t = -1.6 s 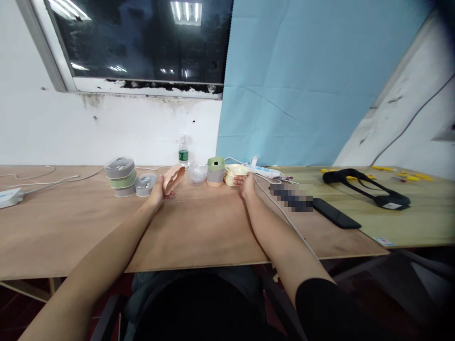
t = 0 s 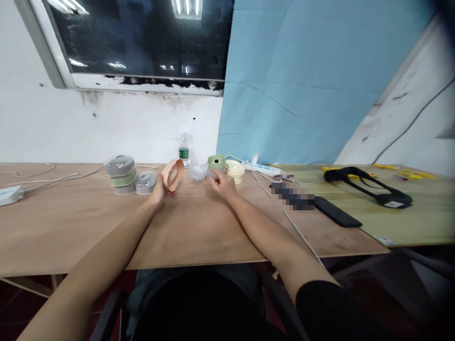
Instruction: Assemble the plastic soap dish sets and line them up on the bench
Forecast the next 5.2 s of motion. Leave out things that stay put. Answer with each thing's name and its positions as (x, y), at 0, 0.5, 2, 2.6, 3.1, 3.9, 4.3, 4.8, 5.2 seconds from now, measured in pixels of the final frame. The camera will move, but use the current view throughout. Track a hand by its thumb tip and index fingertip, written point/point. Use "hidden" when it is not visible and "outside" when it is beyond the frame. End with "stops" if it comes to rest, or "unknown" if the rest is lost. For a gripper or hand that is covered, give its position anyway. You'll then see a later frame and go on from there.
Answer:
peach soap dish shell: (173, 175) (189, 178) (214, 157) stops
grey soap dish shell: (146, 186) (146, 186) (150, 182) (163, 184) (190, 199) (186, 196) (187, 200) stops
clear soap dish lid: (146, 179) (146, 179) (151, 177) (162, 179) (186, 192) (183, 191) (185, 188) (180, 174) (183, 173)
right hand: (211, 180)/(212, 172) (184, 198)/(181, 198) (216, 161)/(218, 161) (186, 206)/(181, 199) (188, 207)/(187, 187) (191, 197)/(188, 187) (195, 193)/(192, 181) (193, 197)/(187, 184) (193, 197)/(187, 187)

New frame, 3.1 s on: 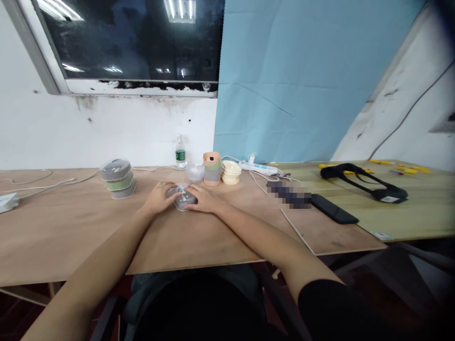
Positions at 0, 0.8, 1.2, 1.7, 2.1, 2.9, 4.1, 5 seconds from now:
grey soap dish shell: (185, 201) (181, 199) (180, 202) (180, 202) (180, 202) (180, 202) (177, 199) (165, 184)
clear soap dish lid: (183, 194) (179, 193) (181, 190) (175, 176) (178, 175) (170, 169) (193, 171) (194, 169)
left hand: (180, 194)/(178, 187) (180, 207)/(174, 182) (178, 196)/(177, 182) (169, 181)/(168, 179) (175, 184)/(169, 175) (166, 178)/(165, 174) (179, 194)/(172, 187) (177, 192)/(168, 175)
right hand: (185, 209)/(183, 189) (188, 199)/(185, 188) (191, 195)/(188, 183) (190, 199)/(183, 186) (189, 199)/(183, 189) (177, 188)/(174, 185) (193, 182)/(195, 170) (182, 187)/(184, 194)

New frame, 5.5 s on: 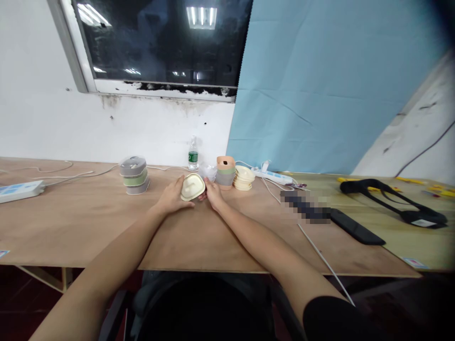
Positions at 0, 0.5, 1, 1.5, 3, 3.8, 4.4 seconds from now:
grey soap dish shell: (201, 189) (201, 185) (203, 177) (206, 163) (238, 162) (225, 160) (227, 159)
right hand: (205, 177)/(201, 188) (207, 176)/(203, 185) (208, 176)/(208, 178) (206, 179)/(213, 172) (244, 167)/(237, 175) (232, 156)/(225, 167) (218, 170)/(217, 176)

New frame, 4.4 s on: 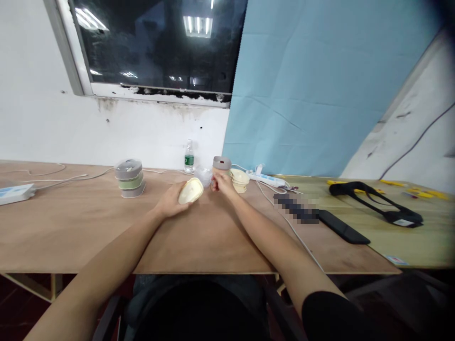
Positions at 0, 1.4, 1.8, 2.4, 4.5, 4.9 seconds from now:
cream soap dish tray: (191, 191) (254, 169) (242, 176) stops
grey soap dish shell: (129, 171) (129, 171) (129, 171) (129, 171) (137, 173) (193, 202)
clear soap dish lid: (128, 166) (128, 166) (128, 166) (128, 166) (137, 166) (193, 195)
left hand: (191, 204)/(188, 182) (188, 195)/(185, 183) (188, 195)/(185, 184) (188, 196)/(185, 184) (144, 176)/(124, 165) (188, 206)/(188, 187)
right hand: (214, 174)/(212, 180) (258, 177)/(254, 180) (254, 176)/(246, 180) (251, 179)/(246, 183) (253, 179)/(250, 185) (212, 191)/(212, 187)

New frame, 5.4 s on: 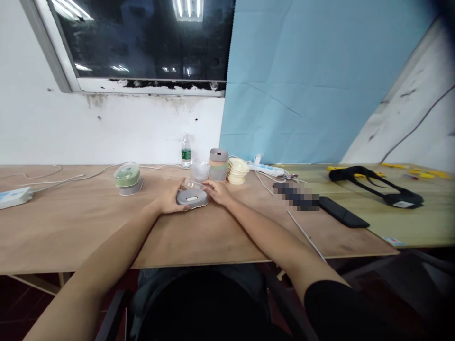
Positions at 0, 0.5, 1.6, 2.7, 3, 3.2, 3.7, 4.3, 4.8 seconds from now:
grey soap dish shell: (192, 198) (195, 202) (195, 202) (195, 201) (195, 196) (195, 195) (195, 195) (189, 181) (219, 147)
clear soap dish lid: (191, 188) (192, 189) (191, 156) (203, 165) stops
left hand: (187, 207)/(184, 178) (182, 190)/(184, 183) (187, 188)/(183, 173) (191, 214)/(190, 188) (190, 207)/(186, 181) (191, 207)/(187, 180) (188, 202)/(188, 189) (179, 179)/(178, 185) (194, 206)/(194, 193)
right hand: (202, 188)/(200, 184) (202, 189)/(200, 180) (190, 164)/(187, 163) (201, 208)/(197, 190) (200, 203)/(198, 186) (201, 198)/(199, 186) (205, 190)/(201, 184) (204, 193)/(200, 184) (219, 145)/(219, 145)

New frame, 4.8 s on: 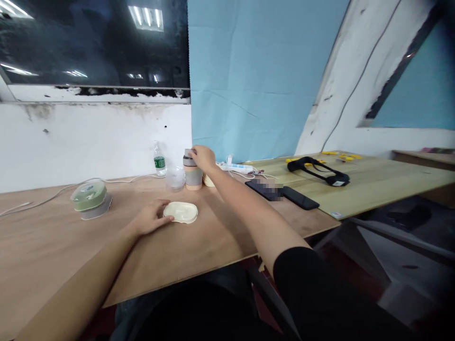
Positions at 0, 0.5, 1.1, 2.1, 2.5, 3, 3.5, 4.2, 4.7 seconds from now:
cream soap dish tray: (181, 212) (181, 213) (172, 210) (171, 204) (163, 201) (224, 152) (214, 167) stops
left hand: (172, 217)/(171, 203) (175, 223)/(178, 204) (171, 217)/(166, 212) (159, 199)/(157, 205) (149, 190)/(151, 200) (131, 189)/(126, 185) (110, 192)/(88, 191) (109, 196)/(83, 192) (103, 192)/(81, 189)
right hand: (191, 152)/(191, 152) (186, 155)/(187, 154) (176, 217)/(175, 205) (181, 205)/(178, 196) (180, 211)/(178, 203) (230, 167)/(230, 167) (220, 169)/(221, 169) (221, 171)/(227, 165) (224, 172)/(228, 167)

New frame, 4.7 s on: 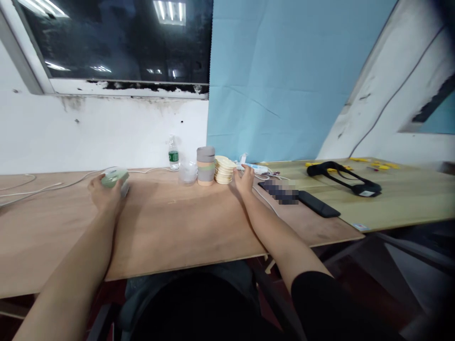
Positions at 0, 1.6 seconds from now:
green soap dish with clear lid: (114, 178) (158, 188)
left hand: (121, 179)/(103, 175) (157, 193)/(150, 183)
right hand: (236, 170)/(241, 165) (304, 197)/(316, 199)

